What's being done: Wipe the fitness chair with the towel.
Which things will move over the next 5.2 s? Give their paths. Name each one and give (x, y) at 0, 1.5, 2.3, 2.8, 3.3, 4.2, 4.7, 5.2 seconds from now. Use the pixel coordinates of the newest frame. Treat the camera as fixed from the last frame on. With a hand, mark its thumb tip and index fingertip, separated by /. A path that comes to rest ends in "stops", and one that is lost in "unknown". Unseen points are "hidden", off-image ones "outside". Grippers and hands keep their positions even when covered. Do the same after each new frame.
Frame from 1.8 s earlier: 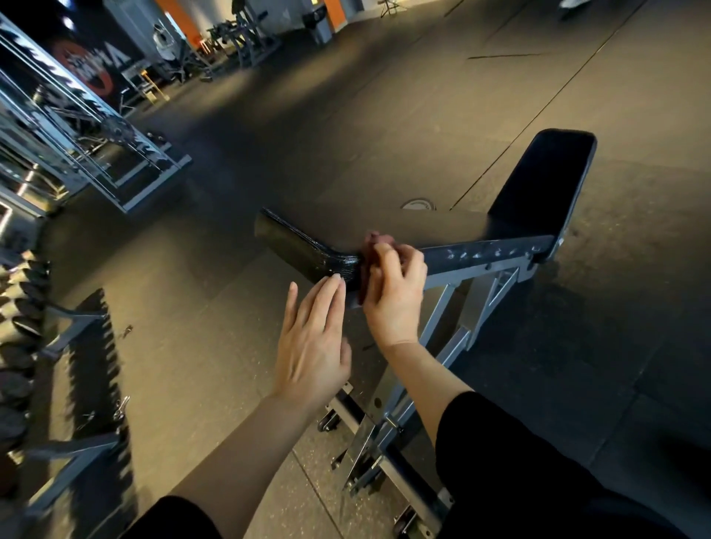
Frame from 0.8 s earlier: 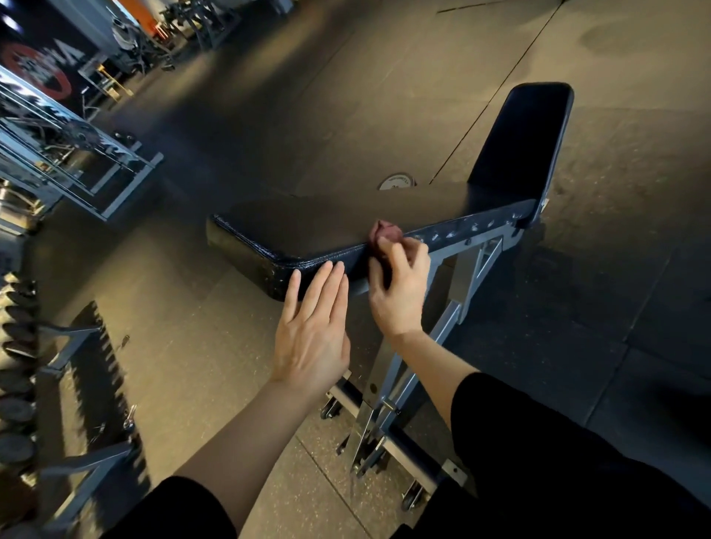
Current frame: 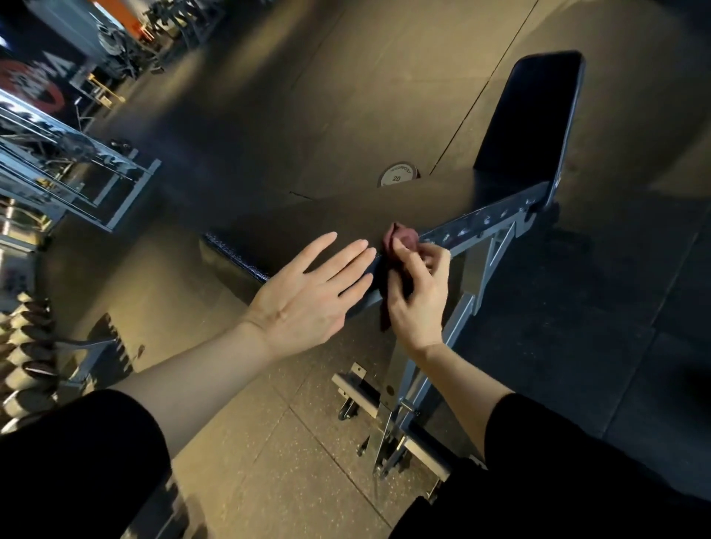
dark red towel: (400, 247) (452, 240) (431, 254) (444, 256) (472, 233) (433, 242) (461, 234) (435, 250)
left hand: (342, 297)/(363, 263) (397, 307)/(406, 265) (398, 307)/(404, 265) (396, 307)/(403, 266) (398, 309)/(403, 268) (399, 311)/(400, 266) (401, 317)/(403, 272) (402, 312)/(408, 270)
right hand: (397, 269)/(397, 248) (459, 243)/(456, 224) (423, 272)/(424, 248) (453, 255)/(454, 232) (462, 240)/(476, 214) (439, 250)/(435, 233) (442, 238)/(447, 229) (429, 259)/(435, 246)

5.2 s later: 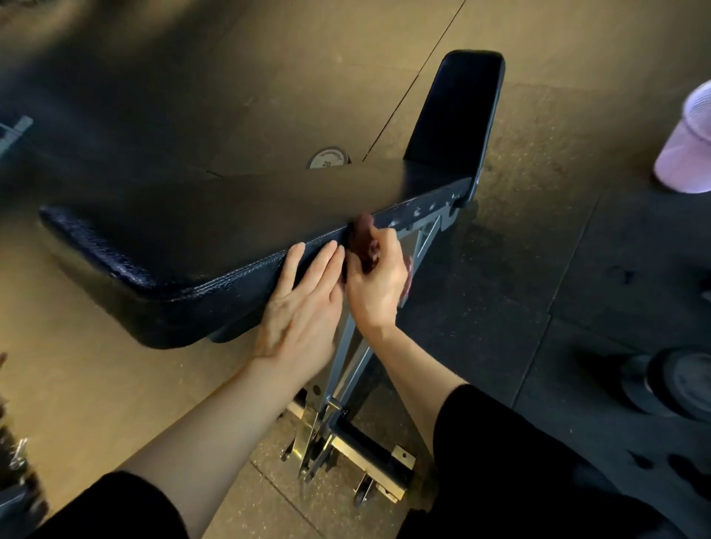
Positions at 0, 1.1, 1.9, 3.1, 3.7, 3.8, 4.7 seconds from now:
dark red towel: (364, 242) (380, 236) (381, 251) (401, 238) (396, 230) (402, 234) (406, 231)
left hand: (325, 313)/(333, 264) (373, 307)/(353, 257) (400, 306)/(351, 266) (417, 273)/(384, 247) (387, 241)/(370, 234) (387, 245)/(370, 234) (397, 273)/(371, 237)
right hand: (357, 252)/(364, 238) (390, 257)/(376, 235) (392, 248)/(366, 235) (419, 242)/(395, 225) (396, 228)/(381, 222) (404, 233)/(388, 229) (409, 219)/(379, 216)

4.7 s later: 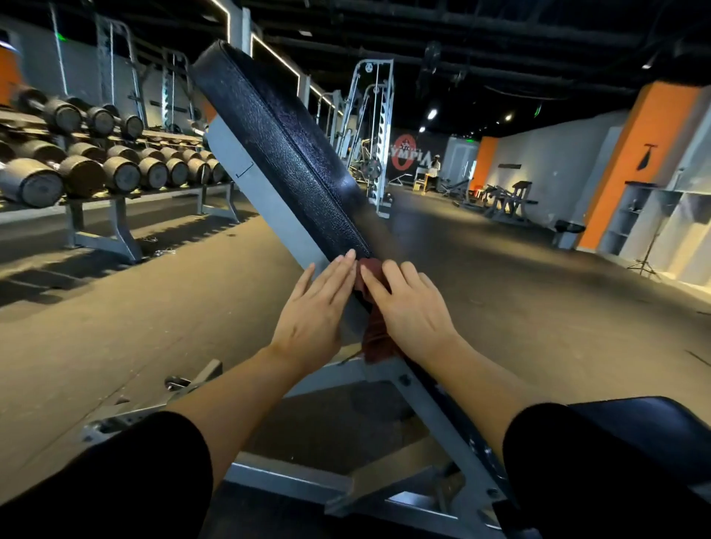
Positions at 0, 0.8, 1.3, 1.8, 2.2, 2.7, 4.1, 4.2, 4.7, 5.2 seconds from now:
dark red towel: (375, 308) (385, 303) (385, 305) (386, 329) (369, 297) (357, 273) (418, 358) (433, 388) (396, 324) (336, 254)
left hand: (326, 327)/(350, 268) (323, 300)/(358, 256) (324, 305)/(352, 262) (292, 340)/(319, 278) (309, 338)/(324, 270) (316, 346)/(327, 274) (399, 410)/(397, 349) (401, 410)/(392, 350) (362, 362)/(349, 306) (336, 331)/(312, 270)
right hand: (386, 294)/(374, 267) (399, 322)/(387, 289) (399, 322)/(384, 288) (404, 343)/(383, 310) (371, 309)/(371, 267) (371, 287)/(356, 250) (424, 383)/(422, 337) (438, 404)/(431, 365) (411, 323)/(398, 289) (346, 275)/(339, 235)

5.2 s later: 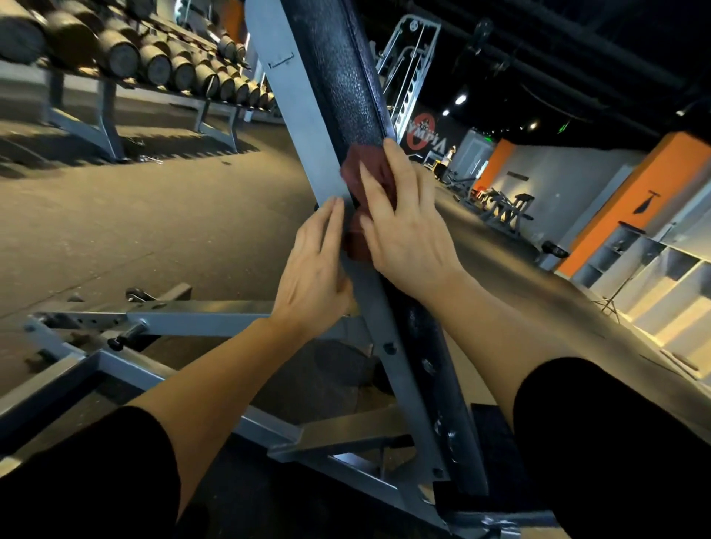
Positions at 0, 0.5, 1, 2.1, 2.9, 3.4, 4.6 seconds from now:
dark red towel: (366, 191) (410, 296) (381, 212) (438, 382) (431, 407) (437, 406) (431, 391)
left hand: (340, 278)/(333, 203) (349, 304)/(356, 227) (348, 300)/(347, 228) (386, 397)/(397, 337) (388, 405)/(399, 346) (392, 414)/(405, 356) (386, 390)/(404, 326)
right hand: (370, 218)/(375, 170) (420, 323)/(413, 290) (387, 229)/(377, 201) (450, 415)/(439, 369) (440, 434)/(434, 392) (439, 447)/(435, 398) (440, 418)/(436, 369)

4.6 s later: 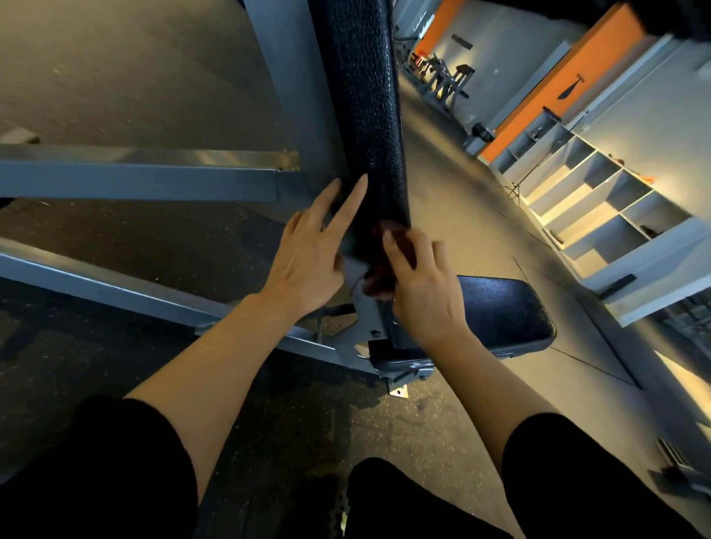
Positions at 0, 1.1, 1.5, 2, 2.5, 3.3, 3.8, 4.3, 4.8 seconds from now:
dark red towel: (384, 258) (368, 210) (377, 278) (386, 254) (375, 282) (357, 120) (374, 189) (386, 197) (386, 273)
left hand: (334, 258)/(362, 176) (329, 251)/(350, 173) (328, 259)/(346, 176) (384, 255)/(372, 234) (338, 231)/(338, 232) (337, 205)/(320, 145) (346, 244)/(333, 177) (350, 219)/(340, 138) (356, 311)/(359, 246)
right hand: (392, 285)/(392, 233) (368, 230)/(385, 172) (367, 299)/(376, 246) (373, 281)/(396, 226) (416, 277)/(430, 217) (354, 146)/(354, 108) (368, 209)/(379, 164) (398, 224)/(390, 195) (388, 300)/(387, 268)

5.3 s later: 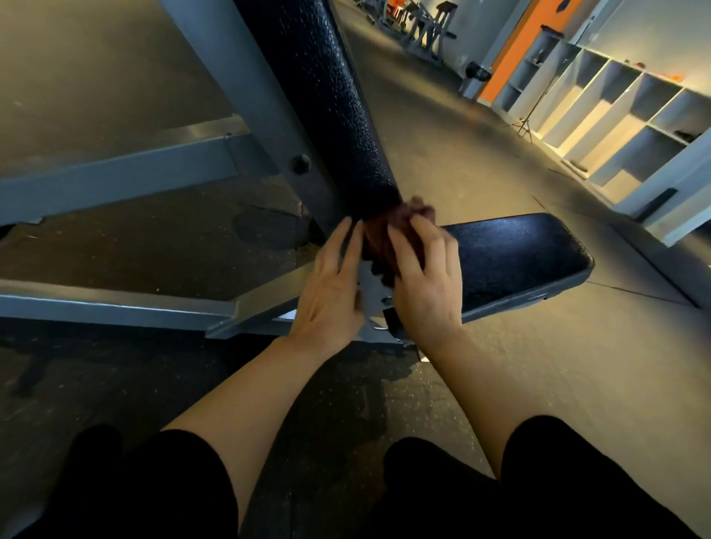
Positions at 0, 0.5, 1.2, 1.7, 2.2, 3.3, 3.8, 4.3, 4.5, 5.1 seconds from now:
dark red towel: (393, 231) (377, 239) (387, 295) (384, 292) (379, 262) (381, 259) (385, 294) (380, 271) (385, 292) (384, 258)
left hand: (364, 295)/(359, 219) (349, 295)/(347, 218) (346, 305)/(358, 238) (356, 303)/(362, 231) (359, 298)/(358, 231) (353, 298)/(351, 227) (350, 305)/(362, 234) (352, 296)/(363, 226) (350, 305)/(359, 236) (360, 309)/(352, 243)
right hand: (403, 256)/(398, 225) (379, 265)/(375, 235) (385, 323)/(386, 304) (380, 310)/(395, 282) (376, 288)/(377, 249) (378, 271)/(374, 260) (382, 315)/(388, 301) (374, 291)/(380, 274) (386, 310)/(392, 293) (386, 271)/(388, 259)

